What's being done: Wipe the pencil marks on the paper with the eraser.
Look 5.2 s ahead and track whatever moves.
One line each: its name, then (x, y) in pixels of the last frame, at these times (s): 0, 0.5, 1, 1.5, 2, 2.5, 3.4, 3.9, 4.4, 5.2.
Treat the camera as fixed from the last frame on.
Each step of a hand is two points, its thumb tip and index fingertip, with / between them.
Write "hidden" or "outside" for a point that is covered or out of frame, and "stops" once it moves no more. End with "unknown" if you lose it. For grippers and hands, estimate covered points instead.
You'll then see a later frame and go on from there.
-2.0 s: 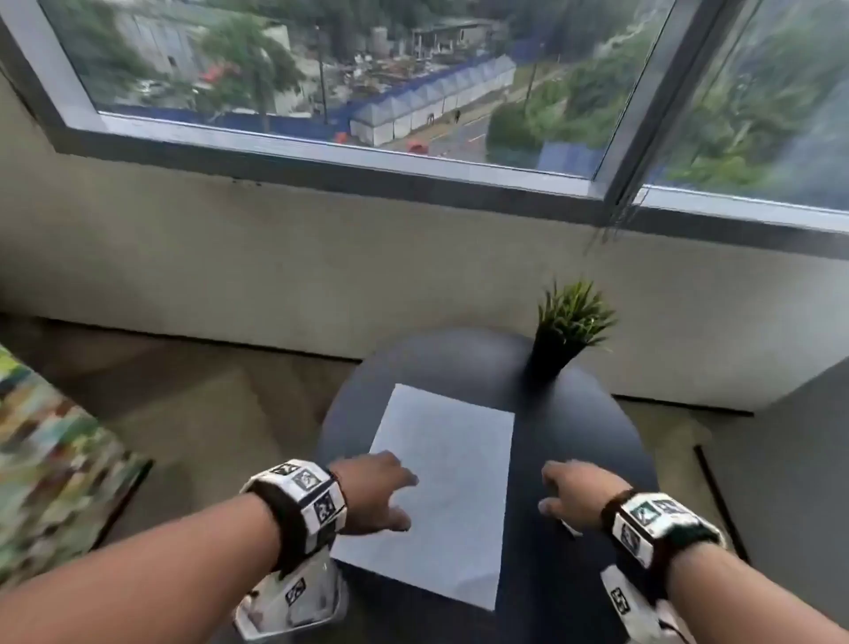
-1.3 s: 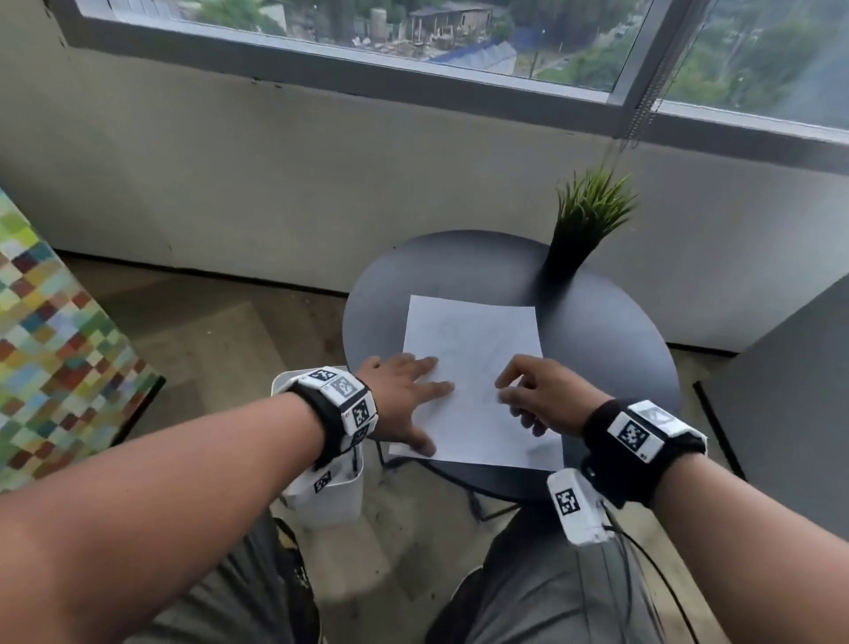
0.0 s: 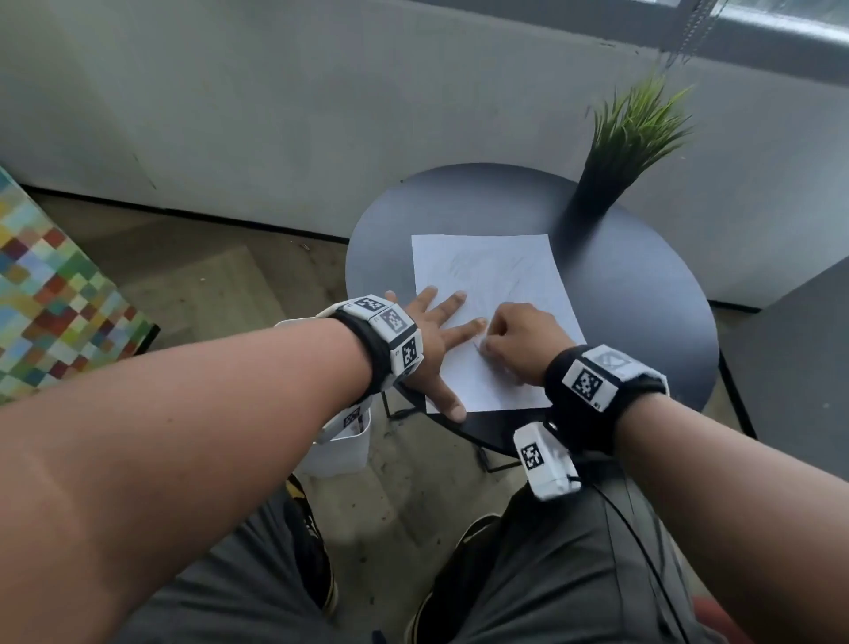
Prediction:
white paper sheet with pencil marks: (494, 319) (495, 317) (496, 318) (496, 318) (493, 318) (493, 318) (480, 328) (470, 338) stops
small white eraser: hidden hidden hidden hidden (500, 357) (518, 358) (548, 358) (551, 363) (547, 364) (541, 367)
left hand: (463, 417)/(481, 317) (463, 420)/(481, 317) (465, 419)/(481, 315) (461, 413)/(492, 324) (463, 415)/(500, 327) (467, 416)/(506, 329) (491, 397)/(498, 341) (466, 422)/(523, 343) (463, 427)/(522, 340) (477, 430)/(548, 346)
right hand: (486, 342)/(488, 342) (468, 361)/(463, 358) (471, 385)/(475, 383) (476, 389)/(481, 386) (504, 358)/(506, 354) (510, 369)/(514, 366) (551, 355)/(557, 354) (553, 364)/(557, 359) (511, 386)/(500, 374) (545, 368)/(554, 364)

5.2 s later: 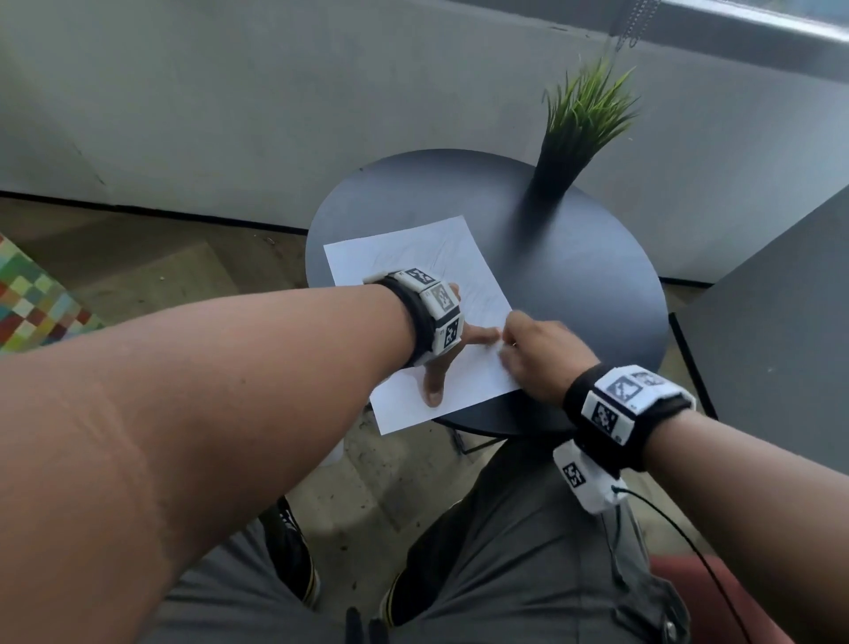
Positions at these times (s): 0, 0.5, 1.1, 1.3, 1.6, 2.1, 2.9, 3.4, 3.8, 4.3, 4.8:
white paper sheet with pencil marks: (431, 319) (432, 321) (431, 320) (432, 322) (427, 334) (428, 333) (430, 333) (478, 318) (479, 318) (473, 325) (482, 331)
small white eraser: (500, 347) (497, 355) (511, 349) (515, 348) (490, 341) (478, 337) (505, 347) (486, 333) (471, 322) (453, 309) hidden
left hand: (440, 410)/(507, 326) (437, 417)/(507, 331) (437, 414)/(511, 326) (441, 413)/(496, 317) (456, 404)/(482, 317) (458, 412)/(484, 315) (454, 409)/(482, 315) (434, 411)/(438, 311) (431, 410)/(439, 308) (431, 367)/(417, 277) (425, 379)/(423, 282)
right hand: (505, 347)/(514, 343) (501, 358)/(506, 354) (478, 385)/(485, 380) (520, 348)/(529, 348) (498, 340)/(501, 336) (483, 336)/(487, 335) (510, 348)/(518, 344) (473, 368)/(472, 363) (441, 387)/(444, 380) (455, 305)/(459, 302) (446, 295)/(445, 295)

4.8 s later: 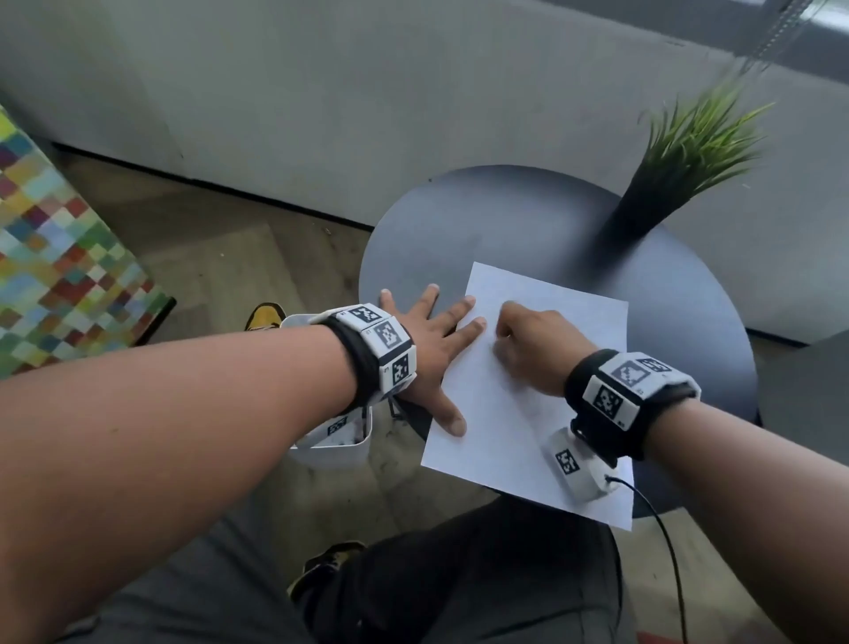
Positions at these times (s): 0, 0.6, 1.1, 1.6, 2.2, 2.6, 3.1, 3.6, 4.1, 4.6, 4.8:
small white eraser: hidden hidden (502, 351) (507, 352) (512, 353) (516, 353) (480, 404) (525, 359) (534, 351) (522, 362) (517, 367)
left hand: (467, 429)/(480, 316) (467, 430)/(482, 316) (467, 432)/(487, 318) (463, 438)/(494, 322) (462, 439)/(501, 325) (463, 438)/(502, 325) (463, 437)/(506, 331) (463, 438)/(510, 330) (482, 440)/(507, 331) (466, 444)/(508, 337) (466, 443)/(511, 334)
right hand: (503, 338)/(502, 337) (506, 337)/(508, 331) (505, 345)/(513, 344) (497, 364)/(498, 359) (496, 371)/(497, 367) (521, 349)/(524, 346) (492, 399)/(488, 392) (530, 357)/(531, 354) (538, 347)/(545, 348) (506, 379)/(507, 373) (522, 364)/(530, 363)

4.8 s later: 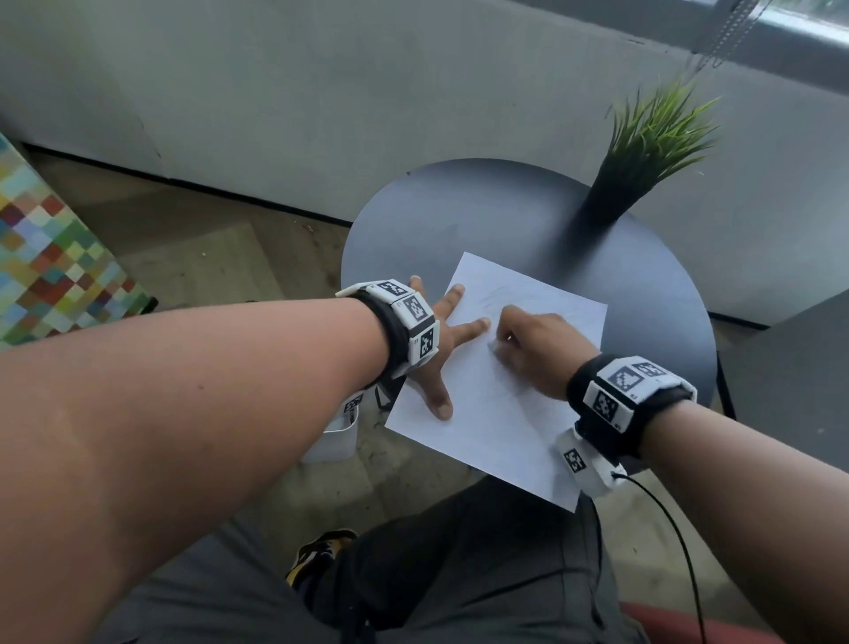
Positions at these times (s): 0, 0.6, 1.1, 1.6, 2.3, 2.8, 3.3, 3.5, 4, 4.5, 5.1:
small white eraser: (494, 345) hidden hidden (517, 354) (523, 353) (527, 353) (538, 359) (543, 362) hidden hidden hidden
left hand: (447, 418)/(487, 316) (450, 419)/(494, 317) (451, 418)/(493, 318) (455, 418)/(493, 315) (481, 431)/(493, 322) (480, 430)/(506, 328) (481, 433)/(510, 332) (484, 433)/(515, 333) (487, 436)/(515, 335) stops
right hand: (498, 342)/(505, 341) (500, 359)/(505, 356) (484, 386)/(485, 381) (519, 353)/(526, 350) (490, 395)/(488, 383) (531, 350)/(540, 349) (494, 396)/(497, 392) (546, 361)/(556, 360) (503, 395)/(501, 386) (550, 370)/(559, 369) (500, 409)/(500, 395)

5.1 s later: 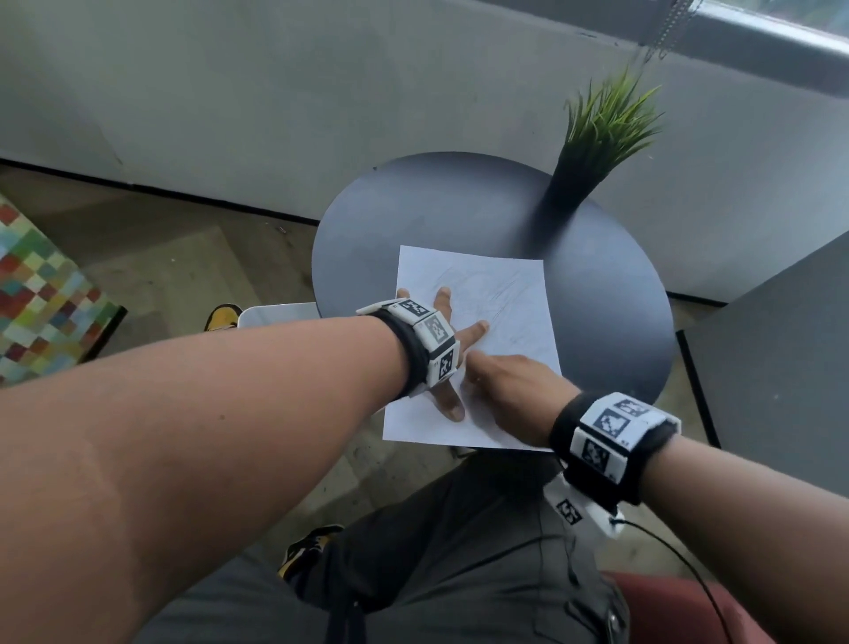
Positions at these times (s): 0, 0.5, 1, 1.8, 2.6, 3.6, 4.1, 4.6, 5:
white paper sheet with pencil marks: (475, 345) (472, 351) (463, 355) (461, 355) (462, 355) (464, 355) (456, 350) stops
small white eraser: hidden (520, 343) (472, 381) (506, 363) (540, 351) (504, 372) (527, 377) (521, 387) (514, 383)
left hand: (465, 421)/(486, 317) (478, 415)/(484, 325) (463, 424)/(489, 323) (467, 424)/(498, 327) (478, 430)/(503, 334) (484, 433)/(512, 334) (504, 441)/(498, 350) (506, 435)/(505, 330) (506, 441)/(504, 331)
right hand: (472, 388)/(472, 376) (523, 338)/(533, 337) (477, 379)/(482, 376) (505, 361)/(514, 359) (539, 349)/(546, 349) (510, 369)/(509, 362) (525, 371)/(541, 370) (524, 380)/(535, 383) (517, 380)/(527, 382)

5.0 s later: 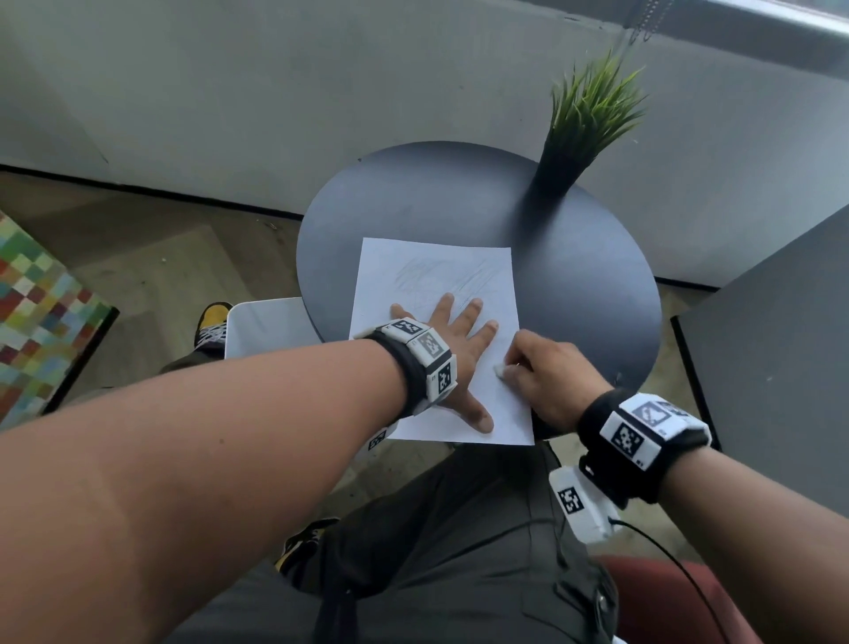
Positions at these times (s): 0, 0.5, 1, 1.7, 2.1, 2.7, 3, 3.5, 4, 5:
white paper sheet with pencil marks: (439, 340) (437, 340) (426, 350) (430, 352) (428, 352) (430, 352) (430, 352) (427, 366) stops
small white eraser: (500, 370) (493, 379) (503, 349) (466, 374) (484, 347) (483, 376) (464, 394) (471, 371) (456, 372) hidden
left hand: (493, 428)/(491, 319) (490, 431)/(492, 321) (465, 412)/(481, 324) (465, 424)/(481, 322) (465, 422)/(482, 321) (468, 424)/(492, 324) (467, 425)/(489, 324) (447, 410)/(458, 309) stops
right hand: (503, 367)/(513, 369) (497, 374)/(505, 375) (507, 348)/(507, 343) (470, 369)/(475, 365) (485, 345)/(491, 343) (492, 374)/(496, 370) (471, 392)/(473, 389) (474, 366)/(480, 362) (463, 363)/(465, 360) (451, 376)/(450, 372)

